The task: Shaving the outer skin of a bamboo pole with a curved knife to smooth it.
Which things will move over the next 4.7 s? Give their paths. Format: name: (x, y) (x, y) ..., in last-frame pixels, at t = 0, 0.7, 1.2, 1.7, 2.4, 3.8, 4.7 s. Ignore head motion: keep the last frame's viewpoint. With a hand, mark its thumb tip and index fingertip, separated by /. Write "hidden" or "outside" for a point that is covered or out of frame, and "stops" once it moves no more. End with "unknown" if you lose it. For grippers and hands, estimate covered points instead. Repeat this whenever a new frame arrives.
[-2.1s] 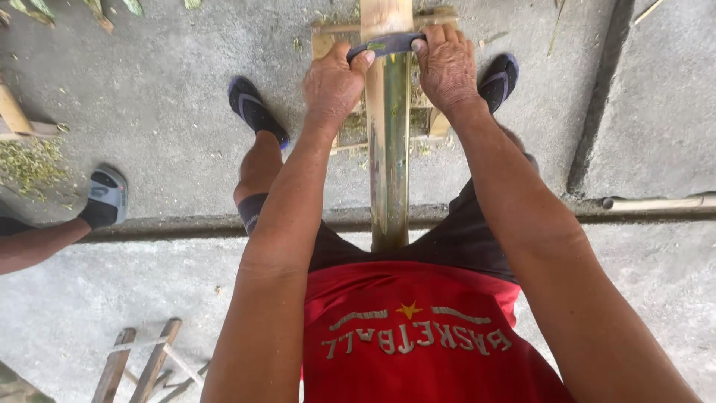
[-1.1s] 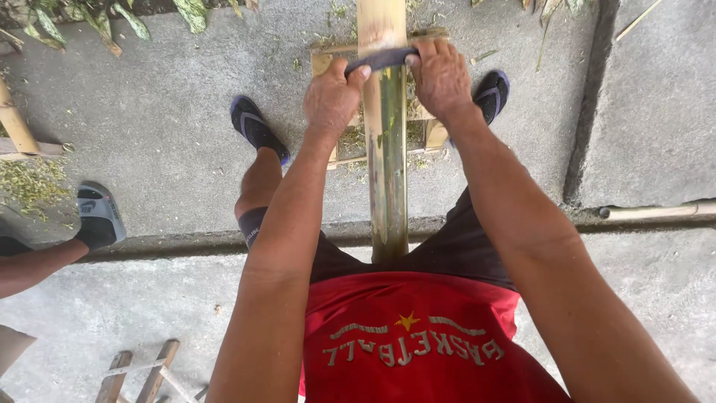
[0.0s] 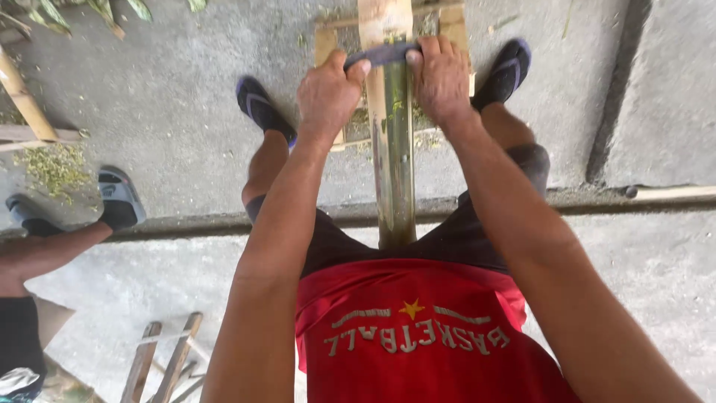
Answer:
curved dark knife: (383, 54) (381, 63) (390, 111) (380, 65) (380, 56) (379, 70) (379, 105)
left hand: (365, 69)/(351, 76) (361, 76)/(351, 86) (374, 122)/(366, 130) (362, 81)/(349, 93) (364, 82)/(350, 88) (367, 96)/(352, 100) (364, 103)/(350, 103)
right hand: (410, 56)/(419, 48) (408, 55)/(418, 56) (417, 111)/(424, 116) (405, 63)/(415, 62) (406, 61)/(419, 60) (409, 79)/(421, 72) (407, 88)/(419, 85)

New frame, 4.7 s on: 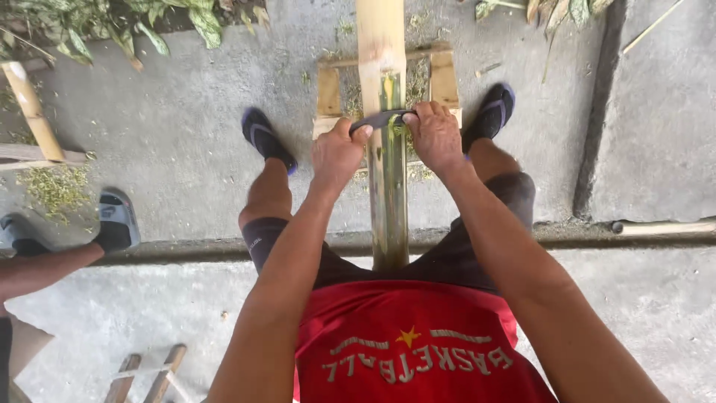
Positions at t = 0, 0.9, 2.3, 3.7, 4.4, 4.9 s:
curved dark knife: (380, 119) (387, 137) (384, 110) (381, 126) (379, 122) (380, 145)
left hand: (366, 116)/(353, 117) (372, 146)/(361, 154) (370, 122)/(359, 126) (361, 145)/(353, 152) (360, 146)/(347, 145) (363, 163)/(352, 165)
right hand: (407, 104)/(418, 101) (411, 133)/(421, 131) (406, 112)/(419, 108) (404, 122)/(418, 113) (405, 116)/(415, 109) (408, 131)/(421, 126)

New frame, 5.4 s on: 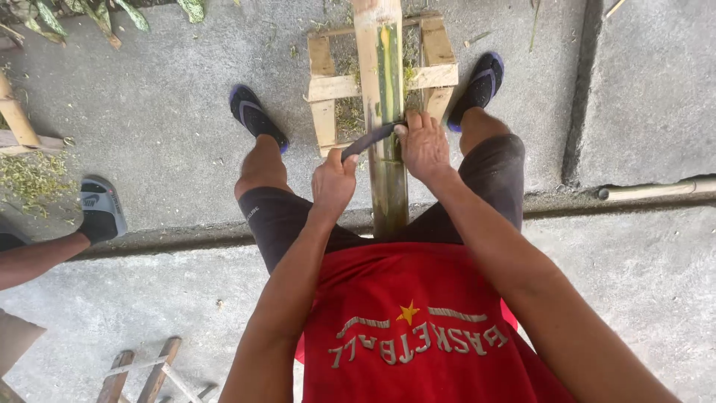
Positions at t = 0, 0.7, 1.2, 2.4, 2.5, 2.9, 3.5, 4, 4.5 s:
curved dark knife: (371, 138) (368, 123) (366, 115) (356, 49) (358, 56) (362, 93) (370, 182) (362, 107) (357, 63)
left hand: (352, 149)/(343, 153) (352, 151)/(339, 150) (349, 138)/(340, 141) (337, 75)/(330, 83) (337, 81)/(331, 88) (343, 113)/(334, 122) (351, 195)/(340, 200) (339, 125)/(329, 132) (336, 87)/(331, 96)
right hand: (396, 115)/(410, 107) (399, 122)/(411, 112) (395, 101)/(407, 86) (392, 32)/(400, 34) (392, 38)/(400, 40) (397, 79)/(404, 80) (405, 175)/(411, 176) (409, 90)/(405, 99) (400, 43)/(406, 49)

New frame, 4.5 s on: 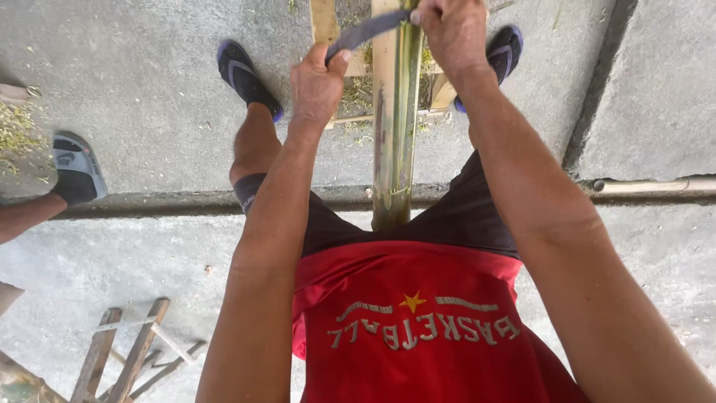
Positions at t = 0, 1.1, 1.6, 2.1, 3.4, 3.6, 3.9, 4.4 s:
curved dark knife: (370, 28) (378, 69) (378, 68) (377, 134) (372, 79) (373, 112) (371, 153) (370, 85)
left hand: (346, 54)/(340, 65) (351, 95)/(338, 100) (352, 93)/(340, 100) (353, 151)/(340, 155) (347, 97)/(337, 102) (347, 125)/(338, 134) (346, 163)/(335, 167) (342, 106)/(329, 116)
right hand: (420, 7)/(425, 15) (424, 56)/(425, 64) (417, 57)/(423, 61) (413, 132)/(418, 133) (413, 69)/(419, 76) (411, 109)/(418, 110) (410, 148)/(414, 153) (416, 70)/(416, 81)

